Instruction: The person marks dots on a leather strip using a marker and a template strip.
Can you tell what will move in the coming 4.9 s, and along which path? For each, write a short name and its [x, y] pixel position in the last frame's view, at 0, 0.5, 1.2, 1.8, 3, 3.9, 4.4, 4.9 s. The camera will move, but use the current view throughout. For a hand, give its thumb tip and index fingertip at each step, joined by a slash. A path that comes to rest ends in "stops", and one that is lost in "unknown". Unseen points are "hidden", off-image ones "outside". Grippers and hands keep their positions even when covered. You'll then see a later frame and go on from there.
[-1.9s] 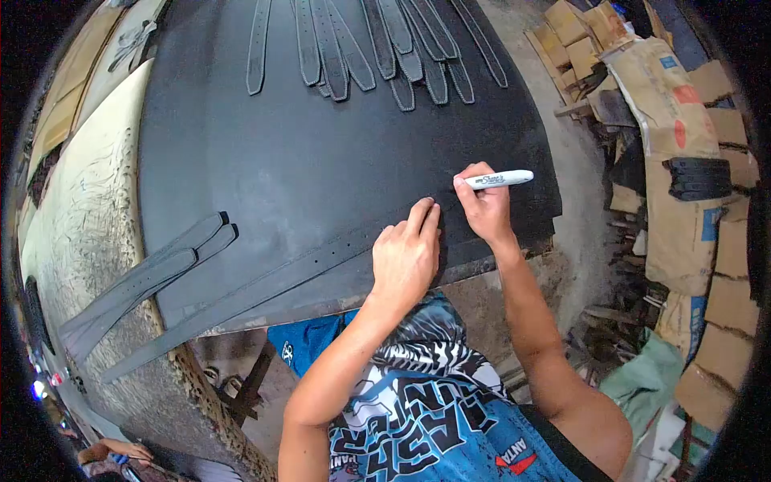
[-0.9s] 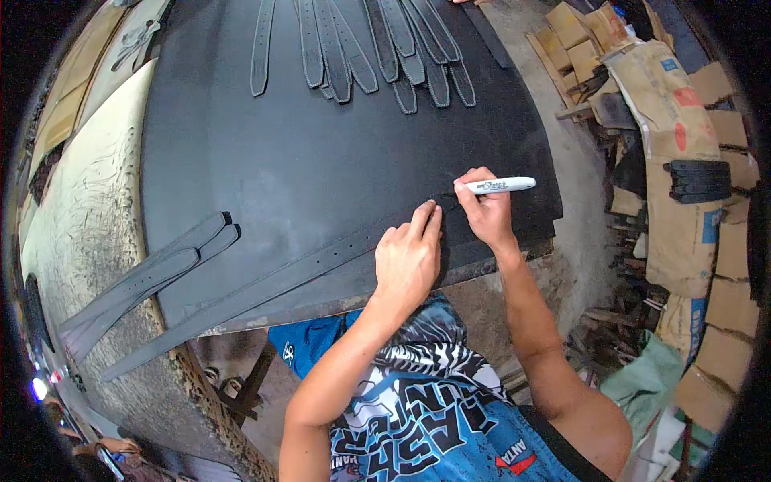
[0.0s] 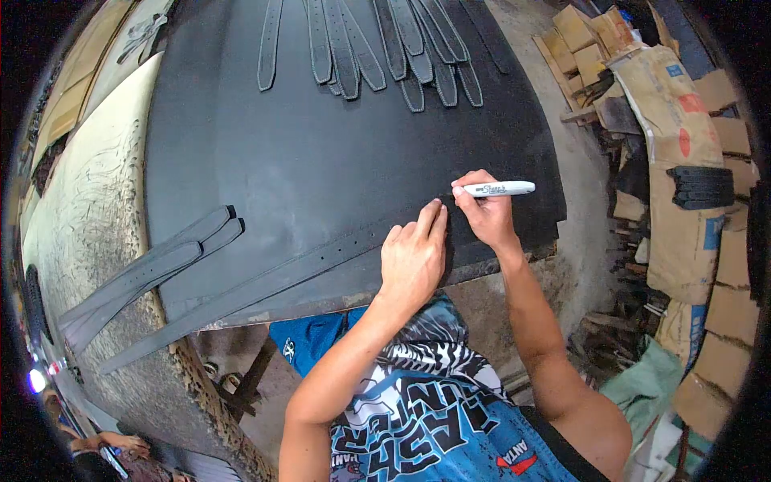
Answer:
white Sharpie marker: [495, 189] [489, 192] [469, 239] [517, 232] [467, 200] [471, 200] [470, 202] [487, 198]
left hand: [440, 236]/[440, 211] [437, 239]/[441, 209] [418, 259]/[411, 228] [397, 274]/[386, 239] stops
right hand: [456, 189]/[454, 188] [451, 192]/[451, 191] [448, 215]/[445, 198] [489, 210]/[494, 193] [420, 197]/[428, 202] [426, 194]/[434, 202] [425, 195]/[433, 203] [448, 184]/[455, 194]

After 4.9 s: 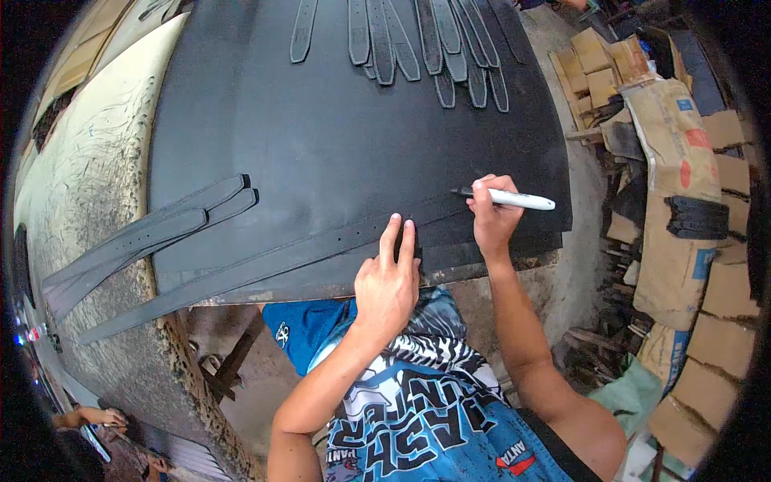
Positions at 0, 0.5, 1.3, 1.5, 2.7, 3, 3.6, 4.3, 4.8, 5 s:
white Sharpie marker: [511, 199] [469, 238] [508, 216] [506, 203] [504, 228] [517, 241] [517, 220] [485, 254] [495, 249] [497, 226]
right hand: [475, 180]/[480, 191] [435, 218]/[438, 192] [473, 194]/[472, 184] [468, 190]/[465, 190] [483, 203]/[487, 184] [497, 216]/[500, 196] [482, 207]/[477, 209] [454, 234]/[462, 215] [470, 224]/[479, 204] [474, 197]/[479, 179]

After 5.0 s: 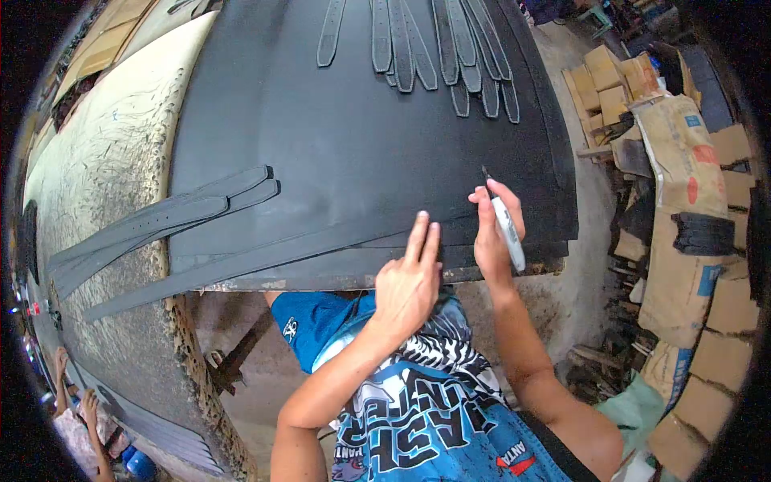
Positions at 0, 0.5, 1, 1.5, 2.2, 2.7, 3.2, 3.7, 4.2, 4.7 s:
white Sharpie marker: [505, 225] [492, 207] [484, 209] [521, 220] [533, 201] [540, 199] [470, 218] [460, 215] [465, 215] [454, 220]
long black leather belt strip: [337, 236] [338, 240] [339, 239] [341, 239] [344, 238] [354, 233] [345, 237] stops
left hand: [434, 267]/[432, 227] [406, 268]/[397, 233] [404, 269]/[396, 233] [404, 269]/[396, 232] [424, 270]/[405, 228] [451, 266]/[435, 215] [392, 275]/[370, 231] stops
right hand: [484, 197]/[489, 181] [450, 207]/[452, 202] [445, 205]/[447, 203] [482, 215]/[486, 215] [508, 195]/[504, 196] [523, 191]/[515, 191] [425, 214]/[429, 208] [422, 211]/[424, 207] [426, 208]/[428, 208] [412, 214]/[416, 210]

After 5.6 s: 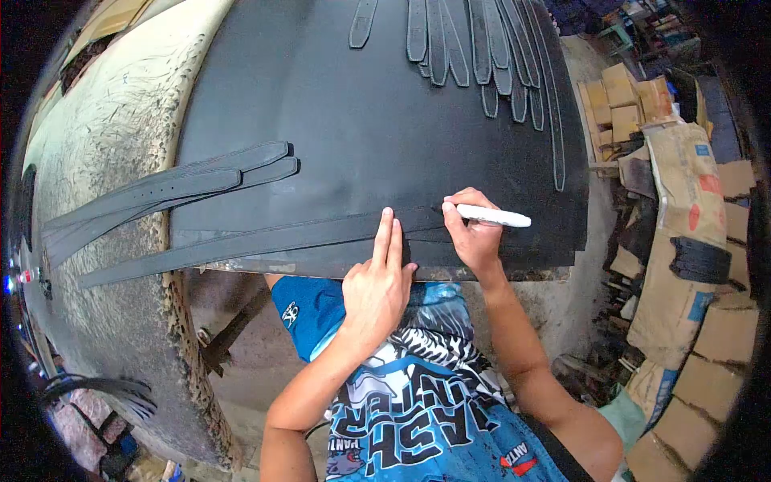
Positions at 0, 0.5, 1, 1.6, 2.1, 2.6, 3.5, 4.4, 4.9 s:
white Sharpie marker: [488, 214] [472, 217] [471, 217] [522, 196] [528, 198] [529, 210] [499, 232] [547, 220] [502, 230]
long black leather belt strip: [364, 225] [364, 225] [364, 225] [377, 223] [386, 223] [396, 222] [401, 223] [416, 222] [403, 219]
left hand: [408, 269]/[392, 222] [409, 268]/[392, 221] [409, 269]/[392, 222] [461, 265]/[456, 213] [342, 257]/[323, 218] [439, 254]/[424, 210] [408, 265]/[404, 228] [415, 268]/[410, 224] [414, 263]/[408, 221]
right hand: [443, 202]/[446, 204] [428, 210]/[434, 206] [432, 209]/[435, 207] [505, 180]/[501, 176] [512, 184]/[507, 181] [496, 194]/[498, 191] [461, 225]/[465, 226] [522, 205]/[520, 206] [458, 222]/[462, 220]

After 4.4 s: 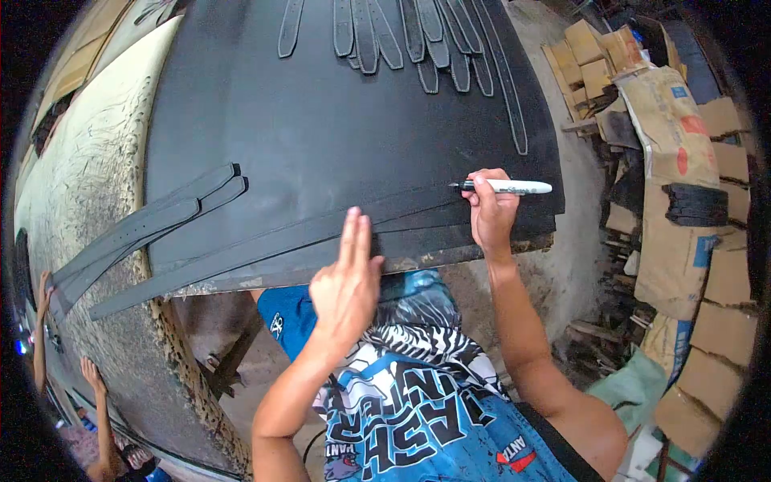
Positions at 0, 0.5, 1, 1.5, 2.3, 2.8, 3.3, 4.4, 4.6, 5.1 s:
white Sharpie marker: [507, 187] [455, 206] [443, 210] [453, 207] [451, 209] [457, 206] [486, 178] [491, 175] [491, 173] [479, 197]
long black leather belt strip: [366, 214] [352, 214] [350, 215] [352, 214] [352, 213] [353, 213] [366, 207] [381, 210] [380, 213] [386, 208]
left hand: [374, 262]/[359, 217] [372, 256]/[356, 215] [371, 257]/[355, 216] [372, 257]/[355, 214] [373, 257]/[356, 213] [374, 256]/[356, 214] [435, 245]/[418, 201] [358, 263]/[329, 225] [333, 268]/[304, 235] [335, 263]/[307, 231]
right hand: [477, 176]/[475, 178] [407, 207]/[410, 204] [399, 210]/[404, 207] [407, 205]/[410, 204] [407, 205]/[411, 205] [411, 203]/[416, 205] [461, 167]/[459, 171] [458, 164]/[455, 165] [455, 165]/[453, 165] [436, 198]/[441, 204]

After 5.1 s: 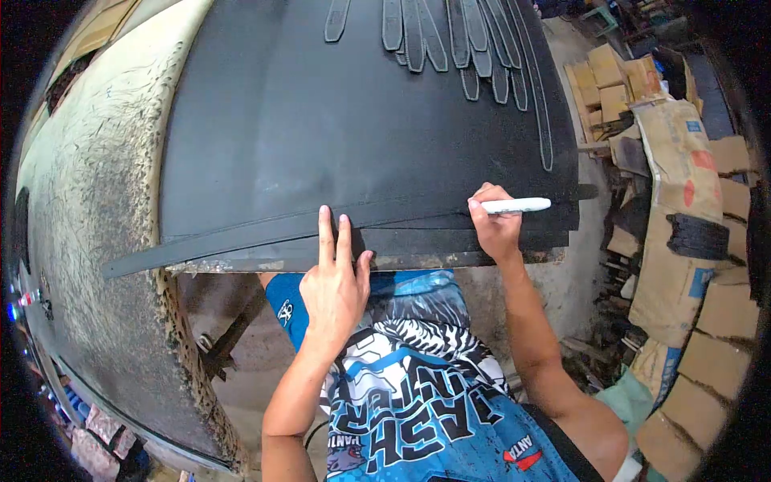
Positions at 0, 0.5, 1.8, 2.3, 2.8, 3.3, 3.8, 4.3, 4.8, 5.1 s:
white Sharpie marker: [510, 206] [515, 205] [498, 199] [533, 189] [535, 190] [539, 178] [538, 187] [479, 182] stops
long black leather belt strip: [422, 206] [423, 206] hidden [421, 207] [404, 204] [401, 200] [394, 202] [381, 201] stops
right hand: [469, 202]/[473, 209] [475, 200]/[480, 205] [456, 189]/[459, 191] [515, 172]/[509, 171] [516, 170]/[508, 167] [518, 163]/[512, 161] [509, 172]/[506, 171] [436, 181]/[440, 179] stops

